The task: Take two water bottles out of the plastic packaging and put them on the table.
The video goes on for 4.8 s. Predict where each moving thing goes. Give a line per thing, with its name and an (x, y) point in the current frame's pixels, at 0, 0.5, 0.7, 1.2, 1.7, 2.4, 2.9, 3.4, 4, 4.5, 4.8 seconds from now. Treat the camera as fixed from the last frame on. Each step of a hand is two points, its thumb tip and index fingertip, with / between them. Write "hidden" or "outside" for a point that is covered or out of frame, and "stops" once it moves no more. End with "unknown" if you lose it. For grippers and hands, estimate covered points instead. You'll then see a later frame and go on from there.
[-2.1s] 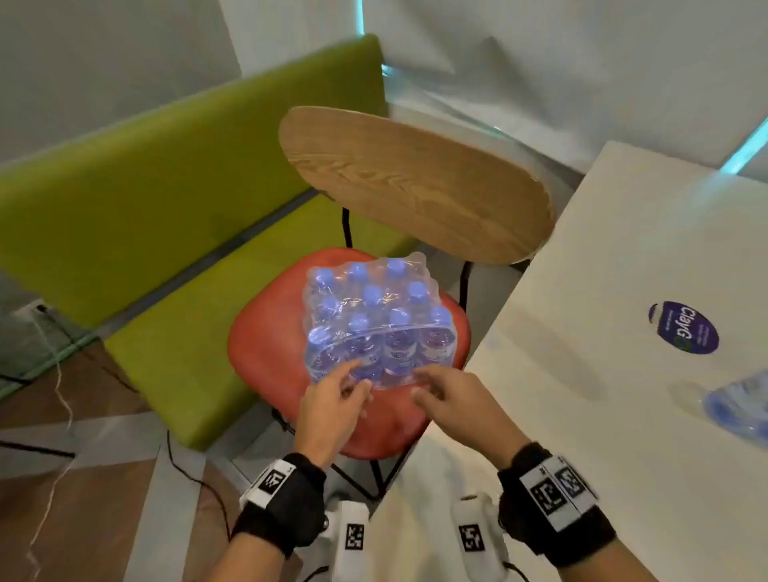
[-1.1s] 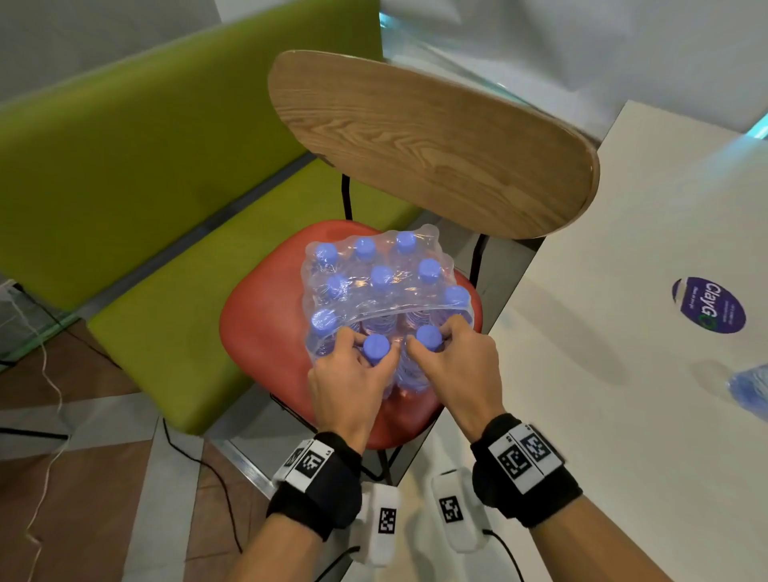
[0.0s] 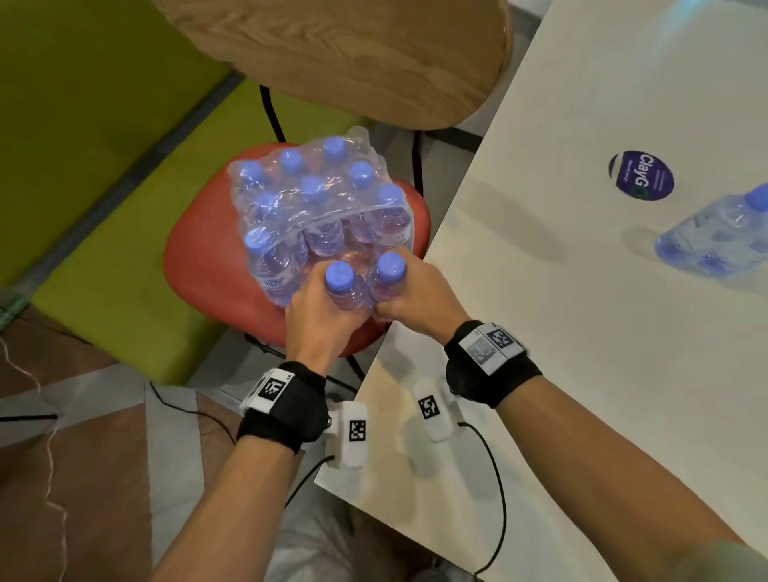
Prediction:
clear water bottle with blue cap: (347, 292) (532, 398) (625, 440) (762, 470) (737, 453) stops
clear water bottle with blue cap: (386, 278) (621, 411) (724, 471) outside outside stops
clear water bottle with blue cap: (271, 266) (271, 266) (271, 266) (271, 266) (271, 266) (271, 266) (271, 266) (276, 254) (296, 271) (319, 266) (319, 260)
clear water bottle with blue cap: (389, 217) (389, 217) (389, 217) (389, 217) (389, 217) (389, 217) (389, 217) (383, 225) (388, 247) (362, 251) (358, 250)
left hand: (375, 301)/(348, 271) (559, 430)/(543, 380) (654, 483)/(643, 425) outside (670, 466)/(646, 394) (348, 302)/(333, 287) (311, 266)/(267, 214) (286, 291)/(273, 232) (306, 274)/(284, 268) (305, 255)/(296, 243) (325, 263)/(299, 229)
right hand: (376, 308)/(381, 275) (602, 422)/(633, 399) (702, 481)/(742, 461) outside outside (411, 297)/(408, 286) (376, 250)/(373, 185) (390, 253)/(366, 208) (376, 242)/(381, 229) (349, 232)/(362, 213) (341, 238)/(356, 215)

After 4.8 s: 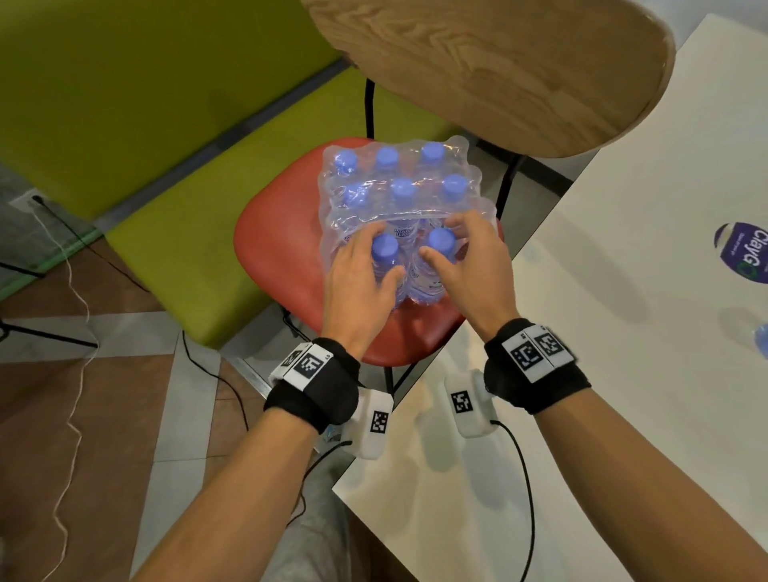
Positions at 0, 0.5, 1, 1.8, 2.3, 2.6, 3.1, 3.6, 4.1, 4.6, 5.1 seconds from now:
clear water bottle with blue cap: (388, 264) (387, 261) (443, 339) outside outside outside stops
clear water bottle with blue cap: (432, 264) (428, 256) (507, 340) outside outside outside stops
clear water bottle with blue cap: (356, 209) (356, 209) (356, 209) (356, 209) (356, 209) (356, 209) (356, 209) (356, 209) (361, 215) (376, 244) (380, 280)
clear water bottle with blue cap: (402, 211) (402, 211) (402, 211) (402, 211) (402, 211) (402, 211) (402, 211) (402, 211) (394, 225) (399, 242) (415, 283)
left hand: (401, 271)/(385, 231) (416, 284)/(384, 240) (472, 361)/(460, 327) outside outside outside (532, 417)/(529, 417) (389, 257)/(377, 216) (368, 247)/(359, 194) (379, 251)/(369, 229) (375, 264)/(383, 241)
right hand: (423, 249)/(444, 229) (407, 276)/(424, 230) (496, 354)/(518, 327) outside outside outside (604, 450)/(599, 444) (424, 262)/(417, 236) (419, 233)/(404, 182) (415, 249)/(408, 235) (408, 252)/(420, 243)

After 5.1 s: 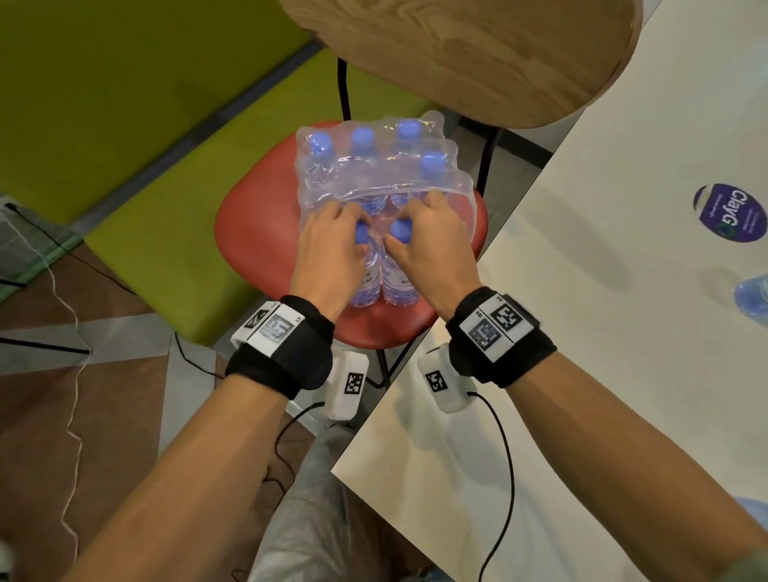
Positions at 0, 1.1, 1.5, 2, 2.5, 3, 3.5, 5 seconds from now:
clear water bottle with blue cap: (365, 264) (353, 268) (395, 312) (556, 451) (657, 482) (656, 475) stops
clear water bottle with blue cap: (400, 264) (397, 263) (447, 304) (655, 462) (736, 488) (744, 500) stops
clear water bottle with blue cap: (322, 163) (322, 163) (322, 163) (322, 163) (322, 163) (322, 163) (322, 163) (340, 190)
clear water bottle with blue cap: (431, 176) (431, 176) (431, 176) (431, 176) (431, 176) (431, 176) (431, 176) (425, 204)
left hand: (357, 247)/(364, 224) (378, 284)/(353, 260) (421, 328)/(396, 301) (569, 489)/(572, 436) (659, 523)/(680, 469) (631, 511)/(627, 414) (440, 376)/(437, 336) (361, 200)/(335, 177)
right hand: (390, 233)/(401, 223) (374, 278)/(391, 251) (426, 319)/(448, 289) (624, 472)/(675, 452) (700, 496)/(760, 479) outside (535, 341)/(551, 322) (440, 202)/(428, 172)

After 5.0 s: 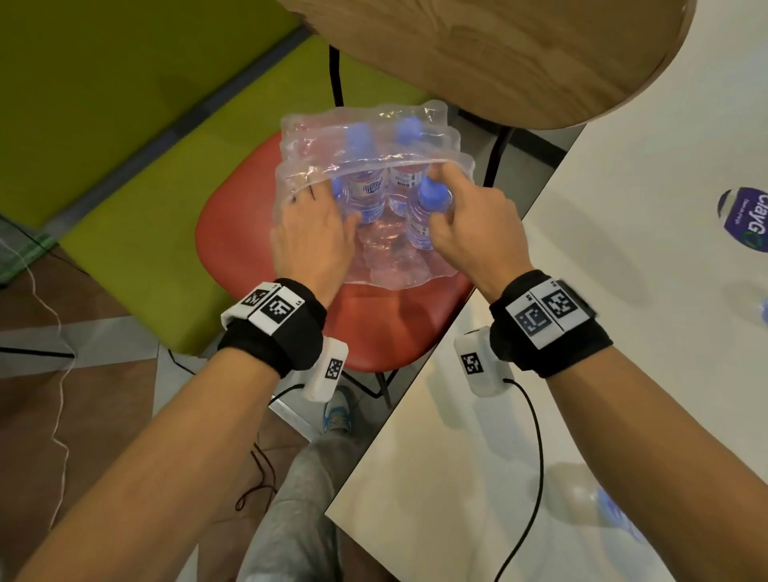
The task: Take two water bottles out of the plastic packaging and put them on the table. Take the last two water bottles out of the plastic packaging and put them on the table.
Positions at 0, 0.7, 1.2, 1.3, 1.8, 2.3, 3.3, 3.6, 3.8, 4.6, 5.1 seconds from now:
clear water bottle with blue cap: (332, 196) (342, 230) (362, 265) (360, 264) (357, 259) (361, 251) outside outside stops
clear water bottle with blue cap: (427, 212) (430, 232) (426, 260) (425, 261) (427, 251) (428, 253) outside outside outside outside outside
left hand: (356, 212)/(326, 186) (336, 250)/(341, 221) (355, 253)/(358, 216) (361, 259)/(353, 216) (390, 280)/(339, 245) (385, 280)/(347, 236) outside outside outside (585, 572)/(578, 533) (417, 340)/(404, 320)
right hand: (445, 215)/(432, 180) (427, 245)/(438, 228) (423, 246)/(436, 226) (424, 247)/(439, 227) (396, 274)/(438, 230) (405, 262)/(433, 224) outside outside outside outside (448, 365)/(445, 358)

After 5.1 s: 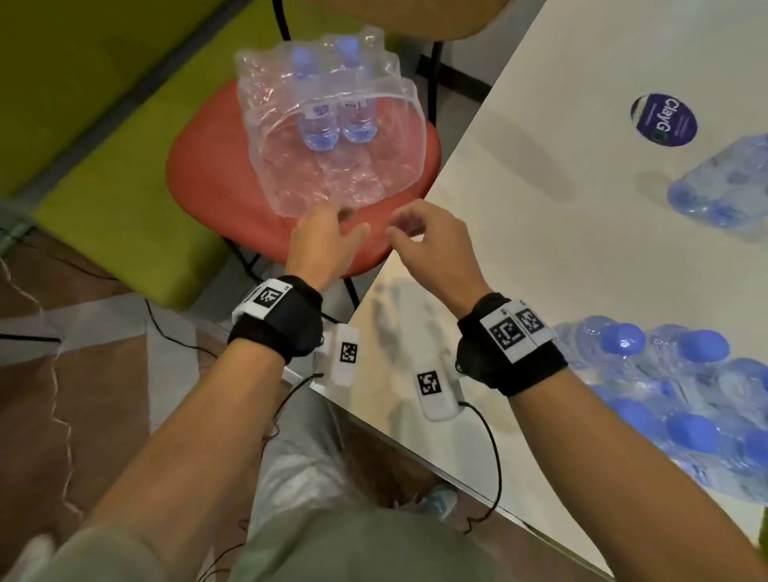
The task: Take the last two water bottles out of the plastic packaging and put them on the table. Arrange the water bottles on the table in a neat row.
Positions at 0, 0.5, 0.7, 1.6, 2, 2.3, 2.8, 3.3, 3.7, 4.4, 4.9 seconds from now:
clear water bottle with blue cap: (313, 106) (321, 93) (328, 95) (334, 146) (330, 164) (327, 160) (327, 162) (352, 236) (412, 316) (431, 323) (464, 331)
clear water bottle with blue cap: (355, 96) (354, 97) (355, 100) (365, 137) (370, 164) (371, 160) (372, 161) (430, 219) (485, 298) (503, 311) (532, 324)
clear plastic bottle packaging: (332, 124) (337, 105) (342, 102) (339, 118) (333, 137) stops
left hand: (369, 224)/(359, 214) (309, 110)/(308, 86) (309, 103)/(312, 67) (330, 138)/(322, 121) (339, 125)/(316, 136) (352, 164)/(334, 156) (340, 183)/(328, 155) (374, 258)/(353, 219) (428, 339)/(414, 295) (438, 345)/(430, 296) (465, 409)/(447, 376)
right hand: (392, 230)/(390, 227) (363, 95)/(365, 86) (367, 99)/(359, 49) (360, 134)/(354, 110) (361, 137)/(359, 107) (354, 163)/(368, 132) (350, 173)/(368, 137) (410, 235)/(433, 205) (466, 311)/(495, 280) (483, 332)/(517, 289) (537, 409)/(548, 360)

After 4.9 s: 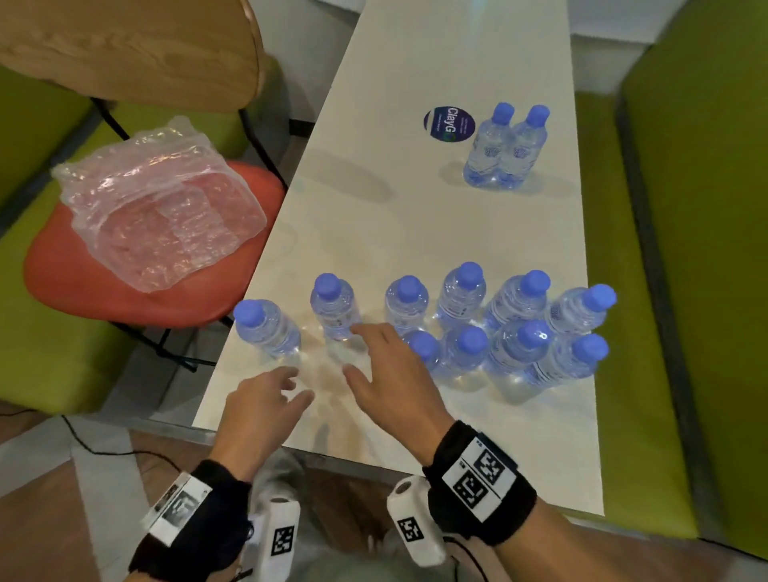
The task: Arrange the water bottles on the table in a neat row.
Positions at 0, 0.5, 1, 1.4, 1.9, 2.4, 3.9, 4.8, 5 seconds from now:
clear water bottle with blue cap: (517, 301) (517, 301) (524, 298) (516, 306) (518, 277) (486, 236) (479, 223) (482, 186) (483, 182)
clear water bottle with blue cap: (577, 311) (577, 311) (574, 310) (565, 312) (568, 278) (528, 234) (518, 225) (521, 184) (519, 181)
left hand: (312, 388)/(298, 369) (540, 346)/(527, 349) (544, 286)/(535, 267) (544, 291)/(537, 274) (558, 251)/(552, 229) (516, 212)/(507, 193) (499, 196)/(502, 178) (505, 151)/(488, 145) (521, 140)/(493, 140)
right hand: (346, 362)/(349, 322) (583, 368)/(572, 359) (613, 308)/(609, 285) (581, 305)/(591, 291) (583, 264)/(591, 249) (545, 215)/(546, 203) (521, 197)/(555, 198) (527, 153)/(542, 149) (525, 140)/(539, 144)

